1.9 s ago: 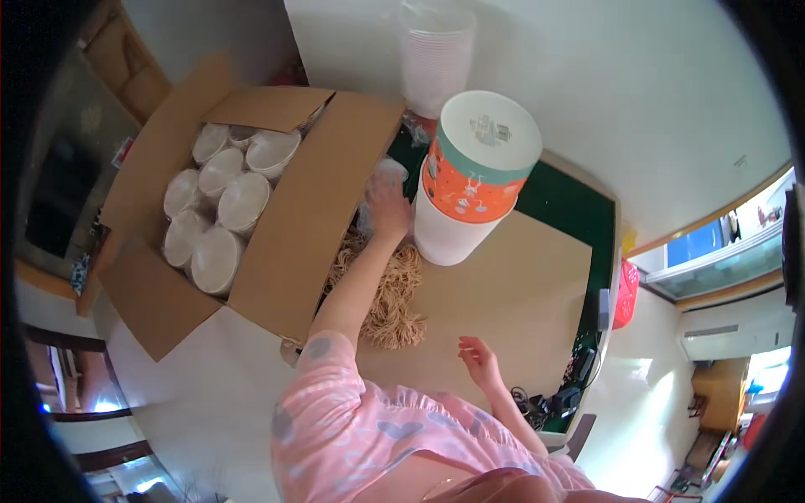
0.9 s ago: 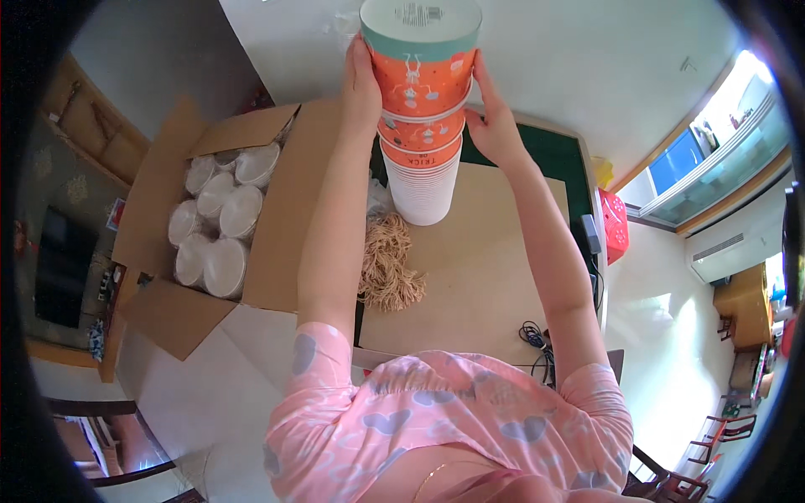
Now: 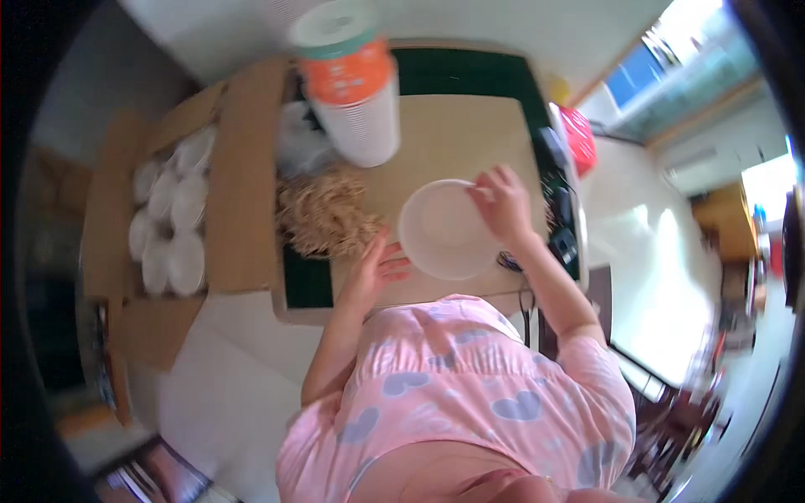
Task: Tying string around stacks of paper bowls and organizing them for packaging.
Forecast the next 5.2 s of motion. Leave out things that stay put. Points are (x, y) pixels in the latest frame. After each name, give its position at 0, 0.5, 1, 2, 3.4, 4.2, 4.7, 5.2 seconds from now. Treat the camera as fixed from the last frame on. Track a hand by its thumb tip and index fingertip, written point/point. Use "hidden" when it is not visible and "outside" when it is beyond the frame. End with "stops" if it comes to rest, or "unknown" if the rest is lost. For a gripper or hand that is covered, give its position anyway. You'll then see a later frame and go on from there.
orange paper bucket: (447, 234) (422, 230) (442, 210) stops
orange paper bucket: (450, 228) (416, 225) (488, 165) (519, 204) stops
left hand: (378, 237)/(390, 228) (381, 248)/(382, 239) (382, 242)/(375, 234) (305, 251)/(303, 251) (257, 180)/(260, 180) (313, 193)/(315, 194) (318, 190)/(313, 195) (355, 185)/(353, 190)
right hand: (472, 191)/(479, 188) (457, 206)/(462, 202) (538, 166)/(541, 154) (560, 200)/(558, 192) (501, 249)/(497, 245) (498, 253)/(493, 251) (496, 253)/(490, 251) (475, 251)/(463, 244)

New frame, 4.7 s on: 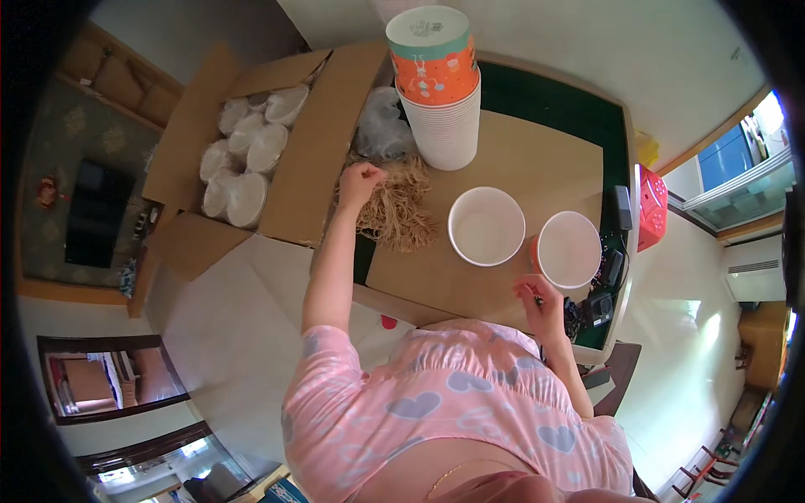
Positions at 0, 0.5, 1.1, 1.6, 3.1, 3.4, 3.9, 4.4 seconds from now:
piece of tan string: hidden (383, 147) (479, 301) (488, 308) (493, 288) (489, 286) (491, 291) (494, 294)
left hand: (384, 175)/(379, 177) (402, 178)/(400, 182) (480, 308)/(474, 307) (486, 311)/(481, 311) (494, 277)/(489, 276) (478, 247)/(479, 242) (484, 248)/(483, 242) (493, 237)/(495, 231)
right hand: (523, 288)/(519, 284) (502, 278)/(493, 268) (487, 295)/(484, 293) (499, 289)/(487, 294) (500, 289)/(503, 288) (500, 261)/(502, 260) (492, 248)/(496, 247) (500, 255)/(505, 249)

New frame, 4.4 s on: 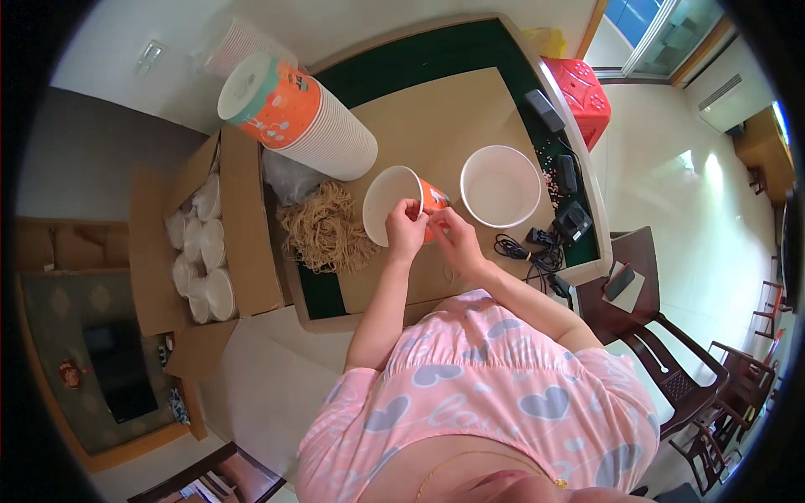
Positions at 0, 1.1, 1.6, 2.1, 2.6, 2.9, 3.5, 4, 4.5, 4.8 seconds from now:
orange paper bucket: (402, 204) (402, 212) (400, 216) (391, 226) (363, 242) stops
piece of tan string: (447, 267) (450, 268) (448, 269) (448, 263) (430, 234) (429, 227) (442, 220) (431, 226) stops
left hand: (423, 214)/(422, 208) (422, 225)/(420, 213) (423, 225)/(425, 217) (426, 226)/(427, 226) (427, 226)/(430, 227) (424, 223)/(425, 223) (444, 220)/(444, 221) (435, 236)/(429, 231) (425, 239)/(434, 233) (433, 230)/(431, 229)
right hand: (433, 228)/(434, 220) (431, 221)/(435, 216) (436, 222)/(438, 218) (444, 231)/(444, 229) (426, 228)/(423, 223) (434, 226)/(433, 219) (434, 211)/(440, 214) (429, 216)/(434, 212) stops

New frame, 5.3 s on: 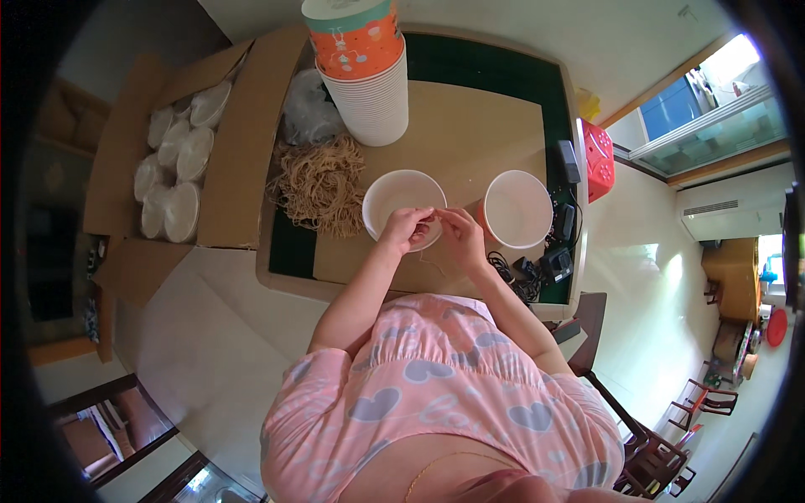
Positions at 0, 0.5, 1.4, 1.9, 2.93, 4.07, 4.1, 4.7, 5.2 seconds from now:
left hand: (429, 209)/(431, 215) (429, 217)/(431, 217) (416, 224)/(416, 224) (416, 228)/(415, 228) (418, 236)/(418, 226) (415, 222)/(411, 222) (415, 221)/(412, 222) (421, 223)/(419, 226) (429, 239)/(426, 242)
right hand: (444, 221)/(441, 212) (445, 221)/(438, 211) (433, 227)/(434, 218) (430, 231)/(429, 225) (430, 231)/(429, 227) (431, 232)/(430, 231) (431, 232)/(430, 230) (433, 230)/(433, 222) (441, 239)/(441, 234)

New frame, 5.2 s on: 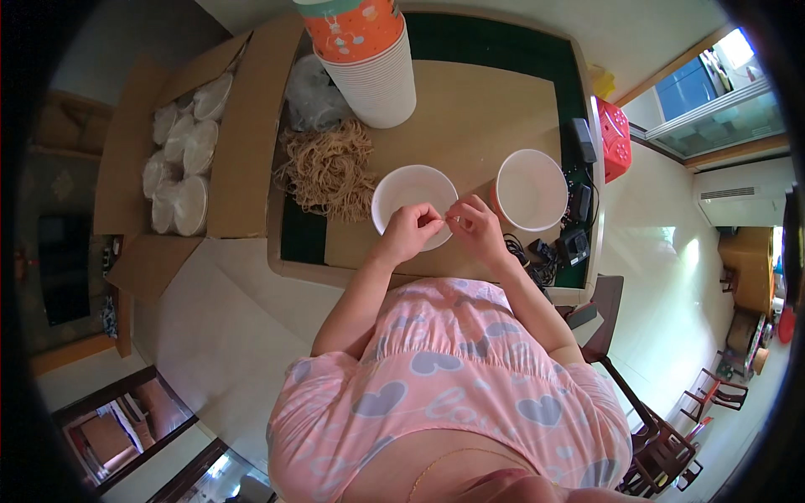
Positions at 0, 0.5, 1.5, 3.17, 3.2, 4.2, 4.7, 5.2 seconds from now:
orange paper bucket: (414, 206) (414, 206) (432, 214) (428, 195) (428, 195) (433, 195) (427, 180) (423, 186)
piece of tan string: (445, 219) (456, 220) (379, 167) (435, 255) (434, 256) (457, 247) (439, 205) (439, 205)
left hand: (440, 222)/(437, 225) (454, 221)/(451, 225) (351, 179)/(361, 171) (425, 264)/(429, 258) (425, 264)/(429, 258) (447, 232)/(449, 225) (435, 206)/(437, 198) (435, 211)/(441, 191)
right hand: (452, 222)/(452, 217) (458, 221)/(458, 216) (442, 174)/(437, 167) (478, 220)/(478, 215) (477, 221)/(478, 216) (466, 242)/(467, 243) (453, 203)/(454, 204) (456, 203)/(456, 202)

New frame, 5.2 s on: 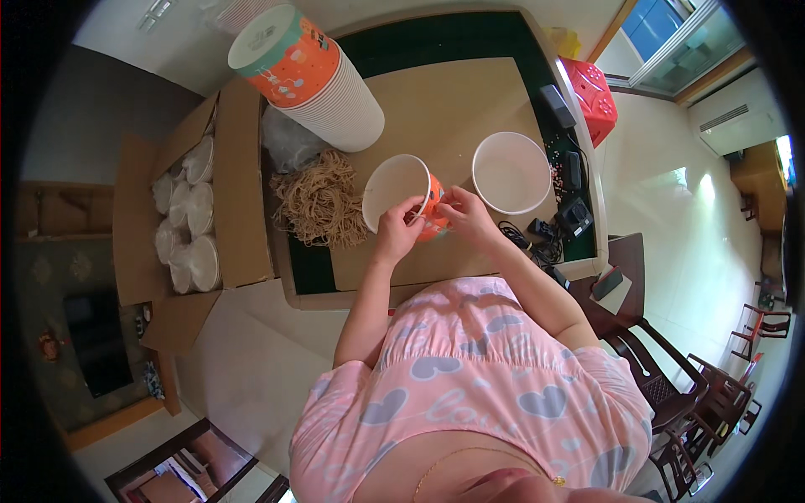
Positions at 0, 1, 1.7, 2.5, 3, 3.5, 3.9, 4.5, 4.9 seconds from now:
orange paper bucket: (405, 197) (417, 207) stops
piece of tan string: (424, 211) (455, 230) (444, 218) (446, 218) (453, 217) (447, 212) (454, 210) (455, 219) (454, 217)
left hand: (422, 218)/(423, 198) (448, 228)/(453, 222) (436, 210)/(437, 204) (451, 223)/(445, 216) (455, 222)/(447, 219) (451, 213)/(452, 212) (450, 208)/(451, 210) (449, 224)/(449, 219) (448, 224)/(452, 220)
right hand: (439, 205)/(441, 204) (459, 228)/(459, 229) (452, 222)/(452, 214) (452, 215)/(451, 214) (454, 214)/(453, 213) (452, 210)/(447, 203) (454, 201)/(448, 195) (455, 206)/(457, 204) (460, 213)/(459, 210)

